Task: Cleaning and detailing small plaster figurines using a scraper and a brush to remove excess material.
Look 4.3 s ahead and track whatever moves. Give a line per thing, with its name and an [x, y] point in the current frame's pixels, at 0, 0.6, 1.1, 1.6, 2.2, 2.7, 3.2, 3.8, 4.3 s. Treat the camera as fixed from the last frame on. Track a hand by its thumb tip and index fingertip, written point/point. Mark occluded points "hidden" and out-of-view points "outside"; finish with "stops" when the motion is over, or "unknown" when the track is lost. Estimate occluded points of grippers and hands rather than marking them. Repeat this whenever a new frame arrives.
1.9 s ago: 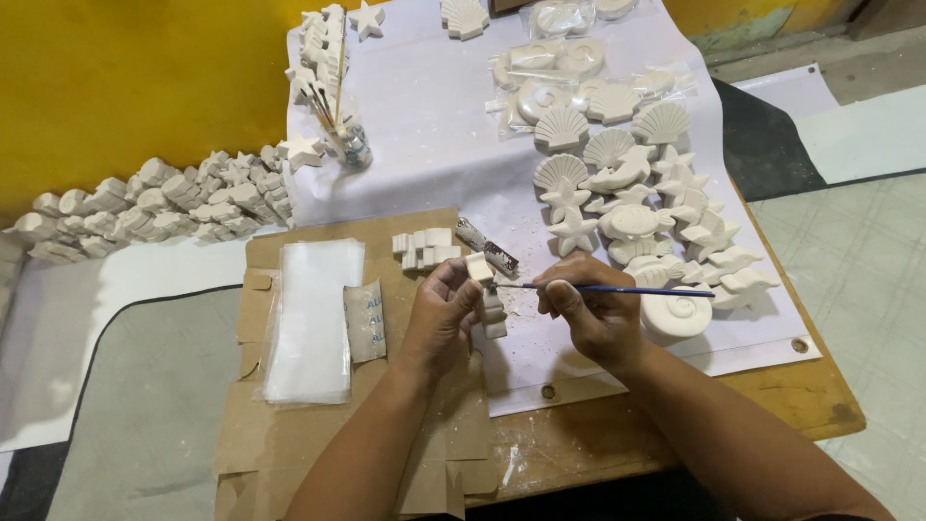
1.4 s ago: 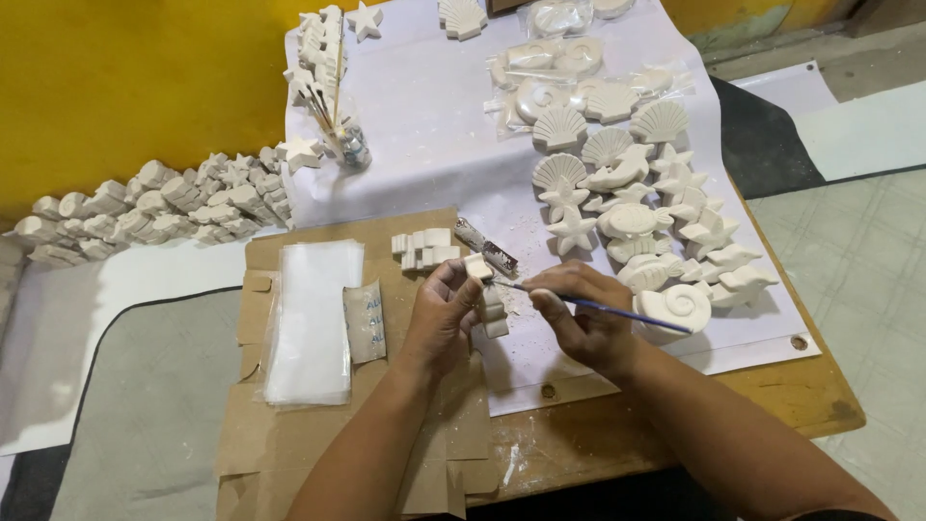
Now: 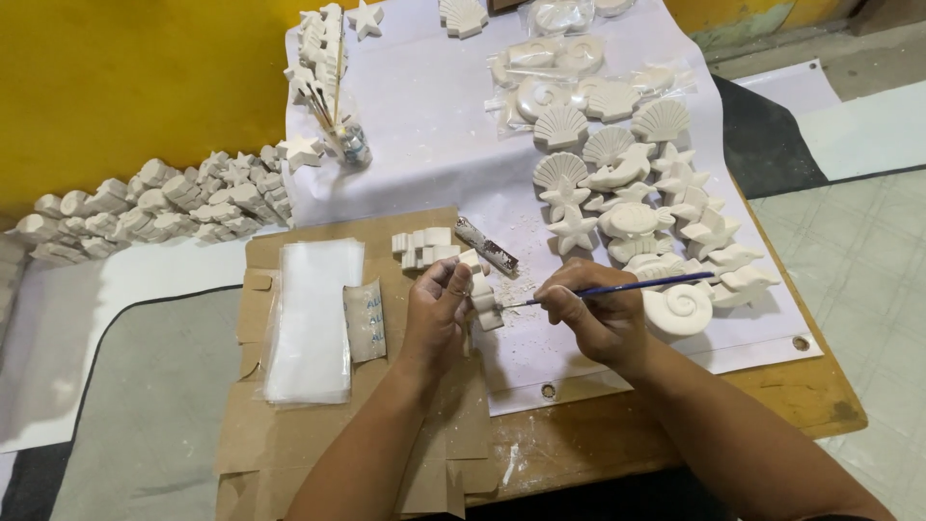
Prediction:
white plaster seahorse figurine: [480, 291] [477, 290] [473, 291] [478, 296] [505, 284] [495, 285] [482, 272] [486, 277] [486, 279]
blue-handled paintbrush: [605, 289] [609, 294] [608, 298] [561, 340] [577, 295] [581, 290] [591, 315] [609, 289] [617, 272]
left hand: [471, 260]/[482, 258] [458, 259]/[470, 243] [454, 257]/[478, 257] [465, 260]/[484, 266] [487, 277]/[516, 283] [514, 299]/[498, 262] [501, 290]/[484, 257] stops
right hand: [551, 287]/[541, 306] [555, 290]/[541, 306] [556, 290]/[546, 307] [499, 327]/[498, 315] [526, 293]/[532, 269] [540, 276]/[541, 253] [549, 292]/[526, 297] [560, 273]/[539, 285] [572, 261]/[554, 279]

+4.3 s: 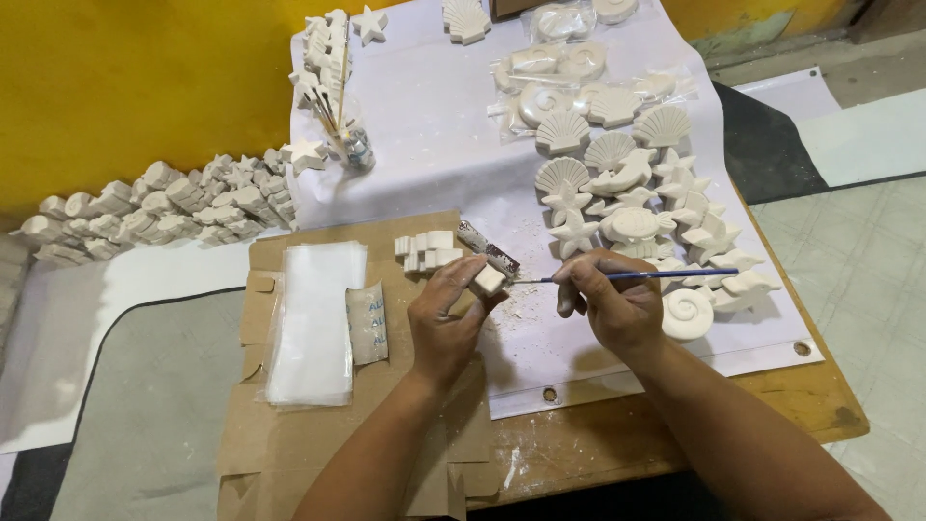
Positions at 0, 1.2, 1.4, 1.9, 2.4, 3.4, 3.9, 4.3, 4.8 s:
white plaster seahorse figurine: [489, 281] [496, 291] [498, 288] [499, 287] [498, 285] [490, 282] [494, 285] [503, 298] [494, 298]
blue-handled paintbrush: [619, 275] [617, 277] [602, 283] [598, 286] [595, 307] [610, 310] [608, 314] [617, 309] [611, 296]
left hand: [504, 293]/[484, 259] [498, 288]/[489, 267] [499, 292]/[480, 259] [501, 292]/[479, 254] [501, 292]/[484, 258] [513, 299]/[493, 265] [512, 300]/[498, 265] [508, 288]/[508, 271] [477, 271]/[497, 277]
right hand: [575, 264]/[557, 281] [564, 260]/[550, 286] [549, 274]/[540, 297] [548, 271]/[541, 298] [539, 288]/[538, 315] [561, 286]/[551, 306] [558, 291]/[548, 312] [568, 279]/[558, 301] [561, 267]/[555, 291]

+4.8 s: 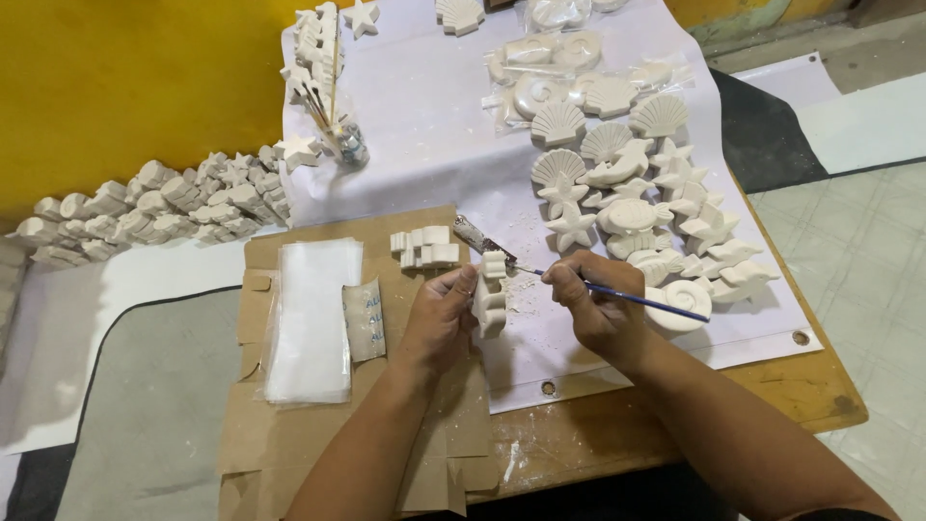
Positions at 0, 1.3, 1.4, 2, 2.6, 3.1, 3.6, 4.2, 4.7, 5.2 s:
white plaster seahorse figurine: [491, 294] [489, 287] [485, 285] [483, 286] [484, 283] [483, 286] [471, 279] [476, 281] stops
blue-handled paintbrush: [608, 291] [580, 320] [586, 305] [580, 317] [599, 296] [597, 293] [588, 298] [590, 304] [591, 314] [596, 309]
left hand: [472, 267]/[493, 273] [470, 261]/[488, 275] [466, 262]/[487, 270] [457, 268]/[483, 267] [455, 261]/[485, 254] [451, 261]/[483, 254] [448, 262]/[480, 257] [466, 265]/[496, 260] [473, 268]/[499, 266] [484, 277]/[495, 265]
right hand: [556, 262]/[551, 287] [527, 296]/[520, 305] [537, 278]/[533, 295] [527, 292]/[518, 306] [547, 279]/[540, 307] [543, 278]/[537, 310] [533, 282]/[528, 306] [538, 279]/[528, 299] [540, 293]/[530, 310] [549, 285]/[534, 298]

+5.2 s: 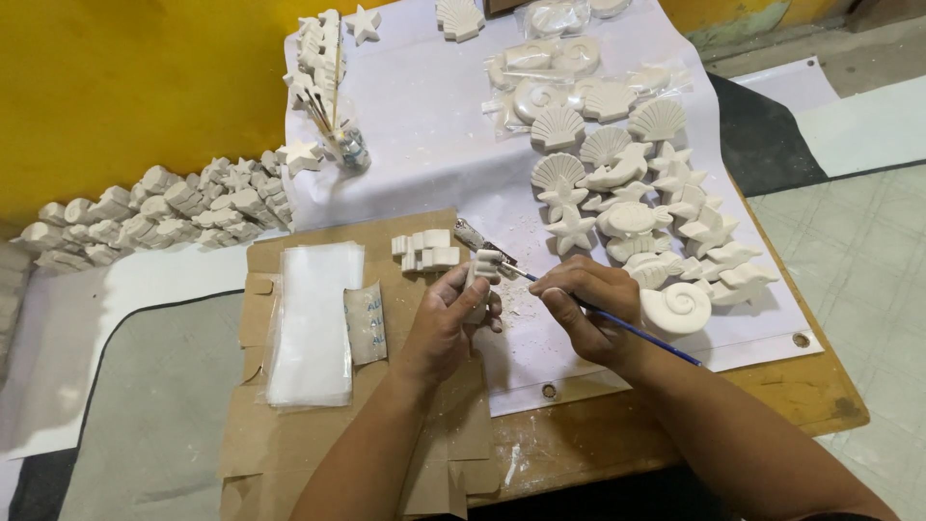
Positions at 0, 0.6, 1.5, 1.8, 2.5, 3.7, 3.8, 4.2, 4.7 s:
blue-handled paintbrush: [595, 310] [601, 310] [607, 295] [597, 305] [587, 307] [588, 289] [577, 306] [584, 286] [586, 286]
left hand: [484, 279]/[495, 267] [489, 284]/[491, 264] [470, 274]/[499, 263] [466, 270]/[505, 271] [467, 271]/[507, 273] [468, 275]/[474, 255] [475, 271]/[480, 252] [475, 272]/[479, 252] [474, 270]/[472, 254]
right hand: [548, 286]/[533, 299] [550, 281]/[540, 307] [558, 265]/[544, 285] [544, 277]/[534, 298] [534, 285]/[522, 303] [532, 277]/[519, 279] [517, 297]/[508, 305] [527, 275]/[519, 283] [524, 275]/[518, 278]

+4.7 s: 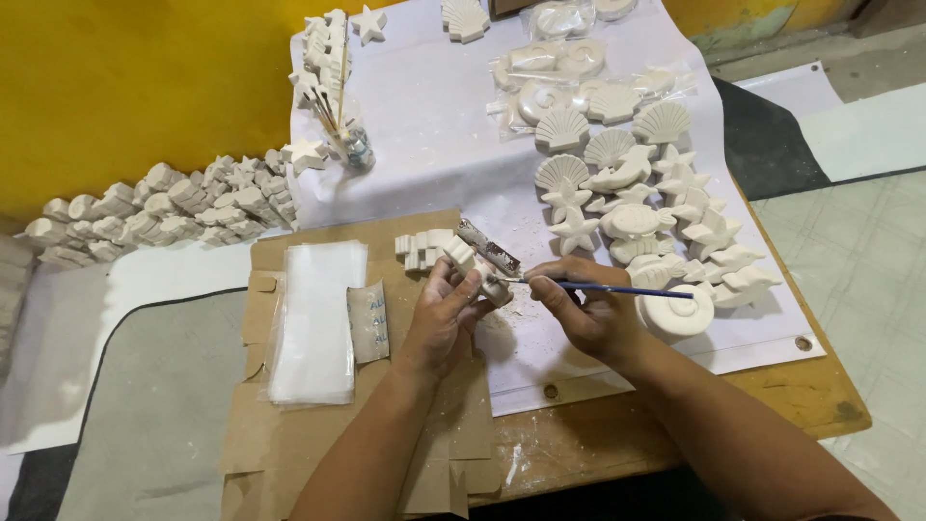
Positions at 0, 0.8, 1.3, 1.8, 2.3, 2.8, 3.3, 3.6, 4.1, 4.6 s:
blue-handled paintbrush: [590, 287] [605, 266] [584, 326] [553, 329] [563, 335] [570, 310] [564, 319] [560, 328] [557, 326] [569, 321]
left hand: [478, 269]/[476, 253] [460, 264]/[469, 258] [458, 259]/[466, 260] [459, 257]/[458, 265] [463, 260]/[460, 265] [455, 256]/[456, 264] [447, 255]/[452, 265] [451, 257]/[455, 266] [454, 260]/[463, 264] [451, 260]/[459, 258]
right hand: [529, 274]/[522, 278] [547, 263]/[544, 272] [525, 302]/[518, 305] [507, 310]/[501, 308] [506, 304]/[499, 297] [524, 284]/[515, 284] [518, 290]/[507, 285] [508, 303]/[495, 294] [510, 297]/[499, 291] [520, 289]/[509, 285]

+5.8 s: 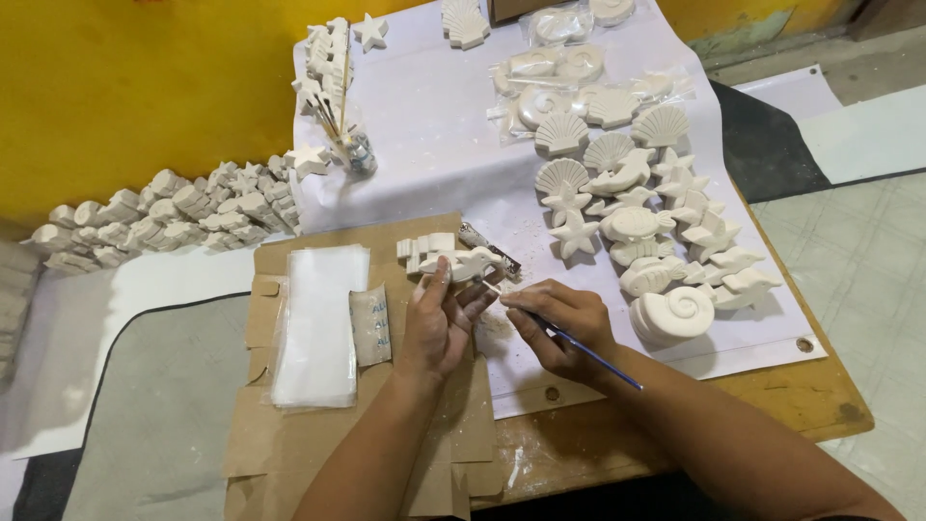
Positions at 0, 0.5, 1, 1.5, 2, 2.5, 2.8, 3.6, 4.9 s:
white plaster seahorse figurine: [463, 263] [462, 264] [462, 265] [459, 273] [454, 280] [459, 285] [464, 291] [470, 296] [485, 275]
blue-handled paintbrush: [558, 331] [578, 322] [574, 317] [586, 314] [556, 356] [554, 347] [556, 337] [583, 308] [554, 306]
left hand: [443, 259]/[459, 260] [434, 257]/[462, 262] [432, 258]/[462, 260] [429, 256]/[462, 256] [426, 260]/[470, 253] [443, 264]/[482, 261] [454, 269]/[495, 266] [460, 274]/[494, 263] [458, 261]/[464, 260]
right hand: [509, 307]/[500, 303] [528, 289]/[519, 290] [525, 289]/[518, 290] [534, 285]/[525, 285] [499, 341]/[488, 340] [497, 337]/[483, 334] [503, 323]/[488, 319] [529, 293]/[514, 296] [509, 291]/[520, 264]

